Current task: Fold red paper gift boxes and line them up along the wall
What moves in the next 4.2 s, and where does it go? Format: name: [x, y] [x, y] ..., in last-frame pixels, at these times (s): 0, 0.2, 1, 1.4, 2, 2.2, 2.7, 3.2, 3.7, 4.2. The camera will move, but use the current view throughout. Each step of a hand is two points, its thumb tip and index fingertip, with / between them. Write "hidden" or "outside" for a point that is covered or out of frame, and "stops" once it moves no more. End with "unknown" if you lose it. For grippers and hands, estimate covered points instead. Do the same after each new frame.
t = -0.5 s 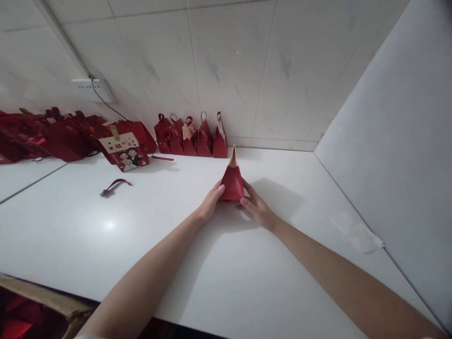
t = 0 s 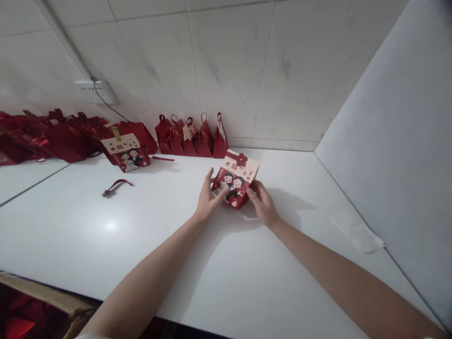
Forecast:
red gift box with cream flap and cartoon couple: [236, 180] [231, 188] [237, 205] [238, 205] [240, 206] [240, 206] [240, 206] [239, 207] [237, 206] [241, 191]
left hand: [222, 185]/[214, 169] [216, 181]/[220, 178] [232, 199]/[234, 194] [235, 199]/[235, 194] [237, 200]/[234, 198] [236, 200]/[235, 197] [237, 200]/[235, 197] [237, 201]/[235, 200] [237, 203]/[239, 197] [213, 191]/[214, 173]
right hand: [250, 189]/[246, 179] [253, 188]/[252, 178] [222, 187]/[220, 187] [225, 185]/[222, 185] [225, 183]/[225, 184] [225, 183]/[226, 186] [226, 184]/[226, 186] [226, 183]/[226, 188] [228, 190]/[218, 174] [274, 195]/[260, 170]

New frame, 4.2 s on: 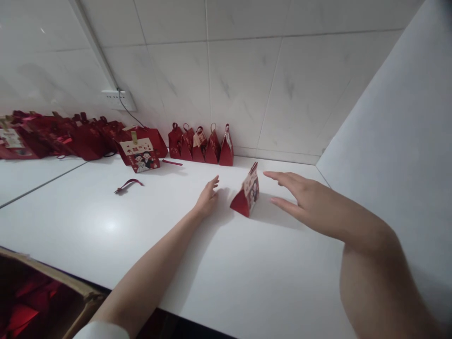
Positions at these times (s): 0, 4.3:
left hand: [220, 194]/[221, 178] [122, 203]/[120, 200]
right hand: [276, 198]/[264, 176] [210, 241]/[204, 242]

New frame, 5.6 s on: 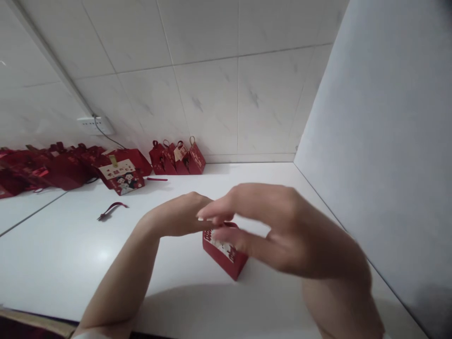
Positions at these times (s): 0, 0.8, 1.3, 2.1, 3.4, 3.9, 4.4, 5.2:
red gift box with white printed panel and red strap: [226, 250] [226, 223] [223, 225] [222, 226] [223, 225] [223, 224] [222, 226] [219, 221]
left hand: [217, 221]/[223, 216] [219, 212]/[223, 210] [221, 208]/[223, 206] [219, 206]/[220, 208] [218, 207]/[220, 208] [226, 208]/[228, 208] [223, 204]/[224, 206] [218, 205]/[219, 207]
right hand: [221, 241]/[201, 228] [234, 199]/[214, 194] [235, 204]/[240, 211] [234, 204]/[236, 212] [238, 205]/[237, 214] [226, 191]/[228, 196] [225, 194]/[222, 198] [231, 203]/[227, 203]

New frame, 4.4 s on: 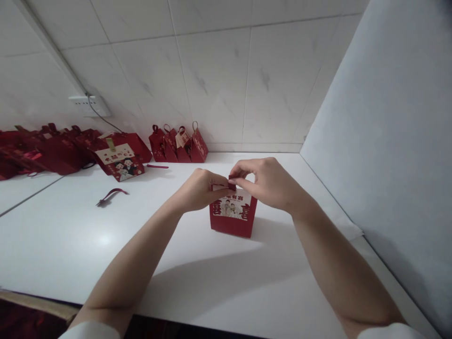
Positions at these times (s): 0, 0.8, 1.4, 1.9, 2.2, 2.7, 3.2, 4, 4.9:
left hand: [231, 190]/[232, 192] [226, 192]/[226, 193] [219, 194]/[219, 195] [218, 193]/[218, 194] [219, 193]/[219, 193] [218, 192]/[219, 193] [219, 193]/[219, 193] [214, 190]/[218, 191] [213, 191]/[217, 188]
right hand: [236, 179]/[232, 183] [241, 189]/[235, 189] [246, 187]/[242, 195] [246, 187]/[243, 195] [246, 188]/[242, 195] [246, 187]/[242, 195] [246, 187]/[243, 195] [245, 188]/[239, 194] [246, 191]/[237, 195]

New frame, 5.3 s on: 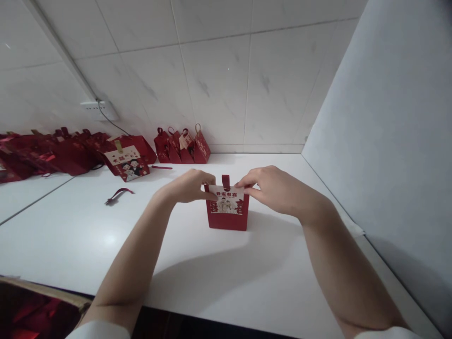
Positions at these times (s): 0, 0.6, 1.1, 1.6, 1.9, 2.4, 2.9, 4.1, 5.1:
red gift box with white printed panel and red strap: [227, 206] [229, 182] [225, 177] [233, 190] [235, 191] [233, 187] [225, 176] stops
left hand: [218, 198]/[218, 193] [223, 184]/[222, 175] [213, 177]/[216, 172] [222, 190]/[225, 180] [223, 191]/[227, 181] [220, 185]/[224, 179] [212, 177]/[217, 176] [216, 180]/[225, 176] [215, 178]/[224, 175]
right hand: [245, 190]/[235, 192] [236, 172]/[236, 160] [235, 179]/[233, 177] [235, 166]/[232, 150] [252, 175]/[247, 173] [249, 170]/[245, 157] [234, 181]/[233, 176] [231, 182]/[233, 167] [231, 183]/[231, 169]

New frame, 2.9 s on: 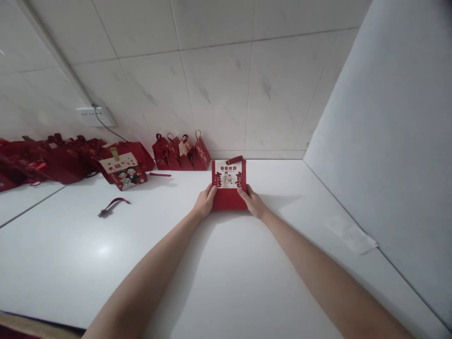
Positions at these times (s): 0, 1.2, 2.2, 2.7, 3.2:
left hand: [215, 186]/[220, 183] [220, 188]/[229, 184] [219, 187]/[227, 183] [216, 185]/[215, 174] [210, 181]/[221, 181]
right hand: [239, 189]/[237, 184] [237, 191]/[237, 175] [237, 192]/[235, 176] [243, 186]/[245, 186] [240, 188]/[239, 187]

